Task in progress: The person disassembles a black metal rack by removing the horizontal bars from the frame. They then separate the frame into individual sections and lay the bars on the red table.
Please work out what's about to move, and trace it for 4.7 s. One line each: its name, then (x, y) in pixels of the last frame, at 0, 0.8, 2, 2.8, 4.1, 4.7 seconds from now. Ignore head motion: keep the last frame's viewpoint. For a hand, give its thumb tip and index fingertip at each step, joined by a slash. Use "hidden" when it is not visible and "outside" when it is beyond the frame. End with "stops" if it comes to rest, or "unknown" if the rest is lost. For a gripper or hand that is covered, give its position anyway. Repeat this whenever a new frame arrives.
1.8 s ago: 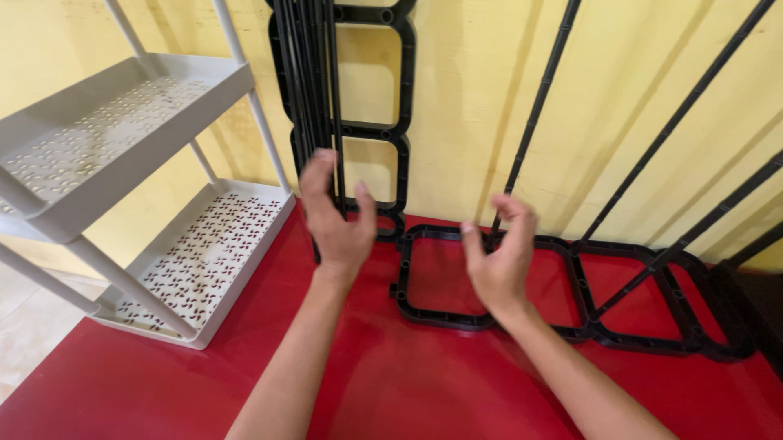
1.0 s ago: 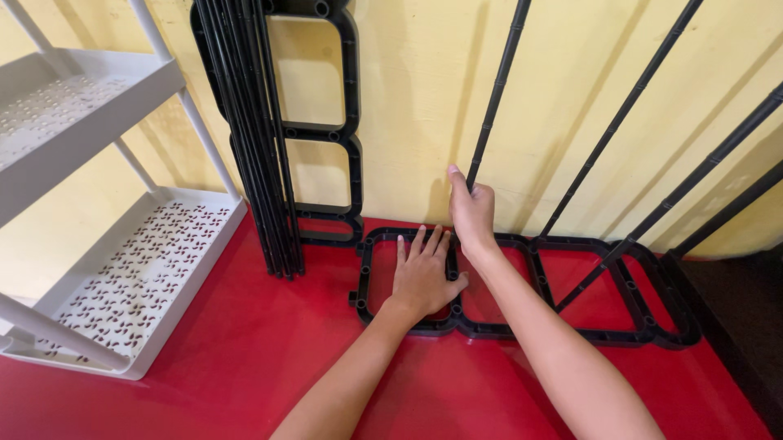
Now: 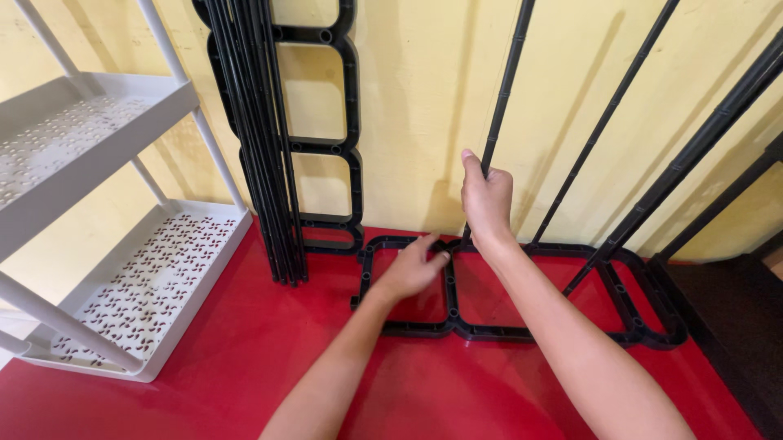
black rod: (498, 119) (278, 137) (256, 139) hidden hidden hidden
black rod: (675, 174) (675, 174) (675, 174) (675, 174) (675, 174) (661, 202)
left hand: (449, 251)/(436, 227) (292, 165)/(282, 135) (269, 156)/(206, 126) (279, 167)/(217, 133) (458, 238)/(434, 179) (550, 344)/(545, 304)
right hand: (467, 152)/(474, 189) (299, 245)/(304, 241) (279, 242)/(298, 213) (281, 236)/(295, 194) (472, 246)/(481, 209) (605, 249)/(588, 254)

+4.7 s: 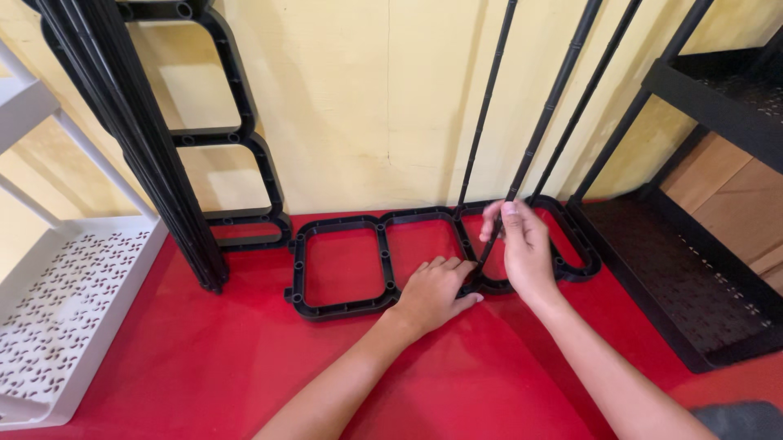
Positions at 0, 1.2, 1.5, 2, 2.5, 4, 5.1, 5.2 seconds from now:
black rod: (532, 147) (540, 126) (518, 129) (376, 137) (194, 131) (135, 154) hidden hidden
left hand: (479, 300)/(471, 264) (480, 301)/(475, 270) (485, 309)/(466, 257) (393, 187)/(386, 153) (235, 151)/(219, 130) (155, 173)/(129, 167) (360, 198)/(347, 176) (381, 215)/(368, 190)
right hand: (508, 201)/(496, 209) (549, 130)/(526, 182) (524, 139)/(508, 189) (408, 184)/(392, 214) (255, 238)/(252, 220) (206, 257)/(214, 238) (439, 167)/(474, 133) (451, 163)/(487, 132)

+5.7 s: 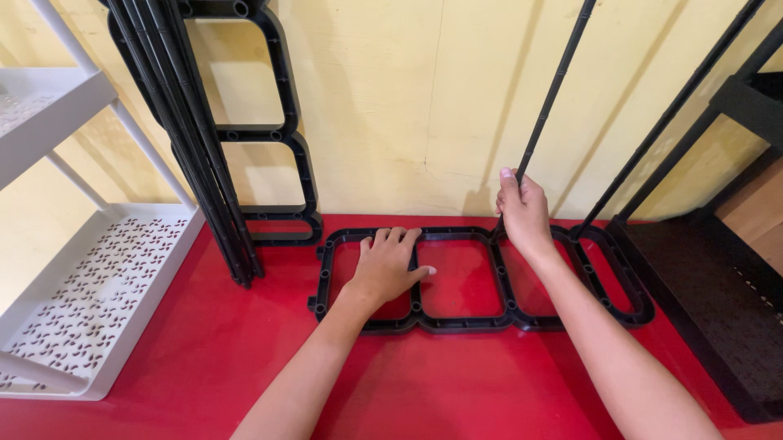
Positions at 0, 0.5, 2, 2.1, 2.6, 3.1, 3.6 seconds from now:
black rod: (544, 114) (541, 120) (485, 119) (456, 117) (302, 133) (235, 142) (220, 150)
black plastic ladder-shaped frame: (487, 279) (478, 301) (477, 301) (477, 301) (473, 304) (466, 309) (466, 309)
left hand: (431, 274)/(415, 231) (414, 301)/(409, 249) (419, 295)/(426, 246) (419, 294)/(426, 246) (419, 298)/(412, 249) (378, 317)/(370, 273) (377, 311)/(367, 273)
right hand: (506, 171)/(504, 194) (495, 179)/(503, 216) (470, 135)/(474, 176) (460, 128)/(444, 169) (300, 167)/(297, 178) (239, 195)/(246, 196) (221, 205)/(245, 210)

